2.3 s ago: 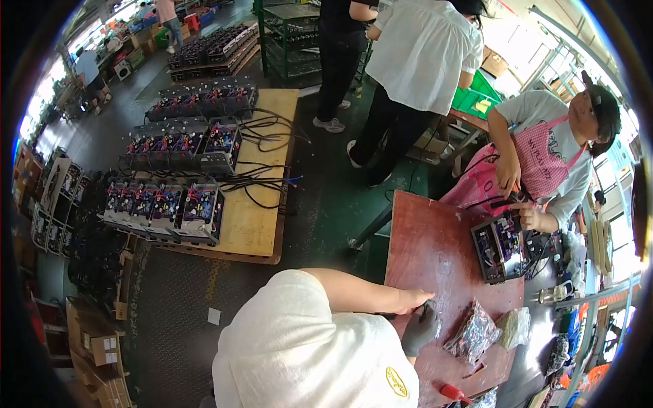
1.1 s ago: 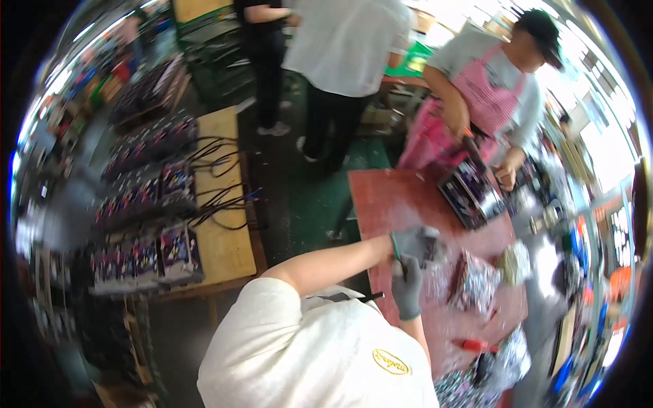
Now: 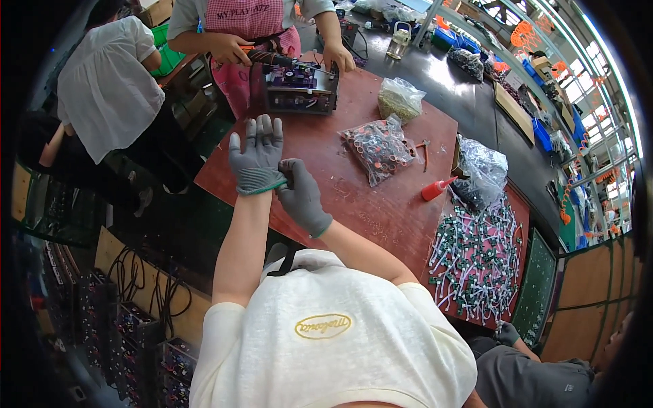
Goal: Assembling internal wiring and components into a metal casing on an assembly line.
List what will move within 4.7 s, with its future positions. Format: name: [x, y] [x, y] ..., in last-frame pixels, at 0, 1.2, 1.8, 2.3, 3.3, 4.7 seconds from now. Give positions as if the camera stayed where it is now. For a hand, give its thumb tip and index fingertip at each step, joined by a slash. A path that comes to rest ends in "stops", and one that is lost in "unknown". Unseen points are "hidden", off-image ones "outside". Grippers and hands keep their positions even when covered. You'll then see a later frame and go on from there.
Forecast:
left hand: [232, 136]/[250, 118] [295, 144]/[286, 131] [296, 167]/[292, 159] [240, 121]/[247, 127] [244, 170]/[238, 180] [246, 169]/[240, 180]
right hand: [273, 181]/[280, 165] [279, 187]/[289, 173] [280, 172]/[279, 166] [294, 192]/[296, 190] [336, 226]/[338, 238] [336, 226]/[337, 239]

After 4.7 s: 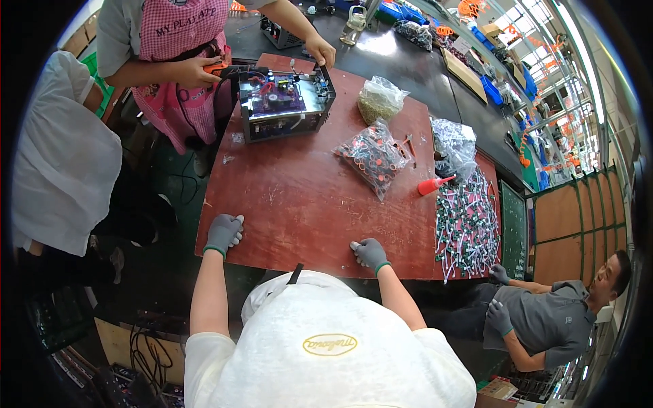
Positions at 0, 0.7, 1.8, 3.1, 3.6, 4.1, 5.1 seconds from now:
open metal casing with purple circuit board: [286, 102] [286, 102] [287, 101] [289, 143] [325, 214] stops
left hand: [242, 215]/[240, 230] [241, 215]/[240, 230] [242, 104]/[244, 103] [250, 162]/[254, 154] [302, 263]/[303, 254] [304, 167]/[301, 149] [343, 178]/[352, 171]
right hand: [352, 242]/[356, 253] [352, 241]/[357, 253] [351, 242]/[356, 253] [307, 181]/[313, 178] [377, 255]/[374, 251] [368, 184]/[363, 186] [344, 185]/[336, 192]

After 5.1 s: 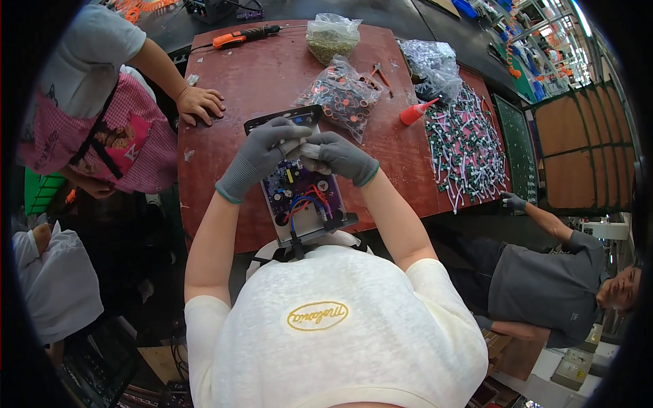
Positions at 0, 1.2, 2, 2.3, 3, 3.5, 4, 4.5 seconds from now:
left hand: [298, 139]/[307, 127] [290, 124]/[293, 103] [288, 124]/[294, 105] [280, 122]/[284, 102] [252, 156]/[255, 140] [256, 153]/[257, 148] [263, 150]/[263, 146] [273, 154]/[272, 143]
right hand: [302, 146]/[297, 156] [310, 131]/[316, 136] [310, 125]/[315, 131] [314, 122]/[322, 129] [286, 146]/[280, 138] [298, 139]/[289, 136] [287, 146]/[277, 143] [282, 140]/[276, 138]

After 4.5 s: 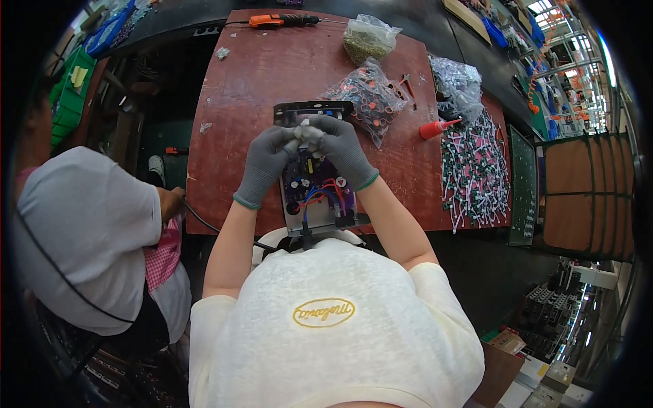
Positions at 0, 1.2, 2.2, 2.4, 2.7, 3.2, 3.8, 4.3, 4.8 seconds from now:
left hand: [295, 142]/[295, 130] [298, 146]/[297, 134] [298, 119]/[304, 97] [297, 119]/[303, 97] [299, 123]/[305, 96] [300, 119]/[304, 95] [301, 121]/[306, 97] [313, 126]/[304, 95] [315, 124]/[305, 96]
right hand: [309, 129]/[302, 126] [326, 129]/[332, 129] [327, 132]/[336, 136] [326, 132]/[335, 135] [327, 131]/[335, 134] [325, 133]/[332, 136] [326, 131]/[333, 135] [325, 131]/[329, 133] [330, 130]/[334, 130]

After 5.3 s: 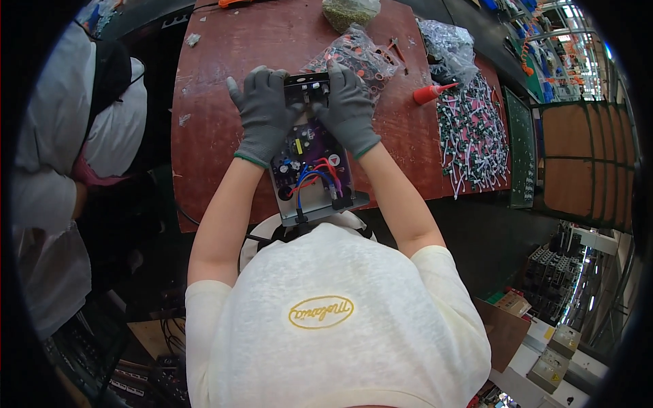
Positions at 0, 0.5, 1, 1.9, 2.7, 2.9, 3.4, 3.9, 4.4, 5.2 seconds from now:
left hand: [299, 102]/[283, 72] [298, 99]/[283, 72] [298, 99]/[283, 73] [293, 106]/[293, 97] [285, 100]/[282, 68] [286, 101]/[283, 70] [287, 100]/[284, 71] [284, 100]/[284, 70] [286, 101]/[285, 71] [270, 120]/[267, 110]
right hand: [315, 104]/[335, 64] [312, 102]/[329, 65] [312, 102]/[328, 66] [309, 109]/[305, 97] [304, 96]/[312, 100] [305, 97]/[313, 101] [303, 96]/[313, 99] [303, 98]/[312, 99] [304, 95]/[313, 98] [290, 111]/[295, 104]

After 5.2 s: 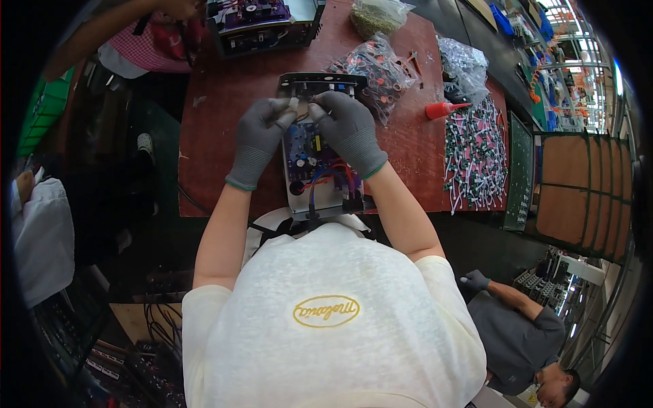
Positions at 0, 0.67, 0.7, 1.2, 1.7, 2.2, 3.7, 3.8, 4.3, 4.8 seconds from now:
left hand: [292, 114]/[289, 104] [293, 114]/[294, 106] [294, 114]/[294, 107] [292, 113]/[282, 115] [288, 111]/[282, 110] [285, 111]/[277, 110] [289, 105]/[280, 101] [297, 104]/[288, 98] [322, 112]/[317, 105] [307, 120]/[300, 115]
right hand: [313, 108]/[318, 102] [300, 109]/[303, 101] [300, 109]/[302, 101] [308, 113]/[311, 109] [307, 114]/[309, 110] [306, 114]/[307, 112] [330, 77]/[322, 68] [357, 75]/[352, 73] [348, 117]/[350, 120] [426, 105]/[428, 98]

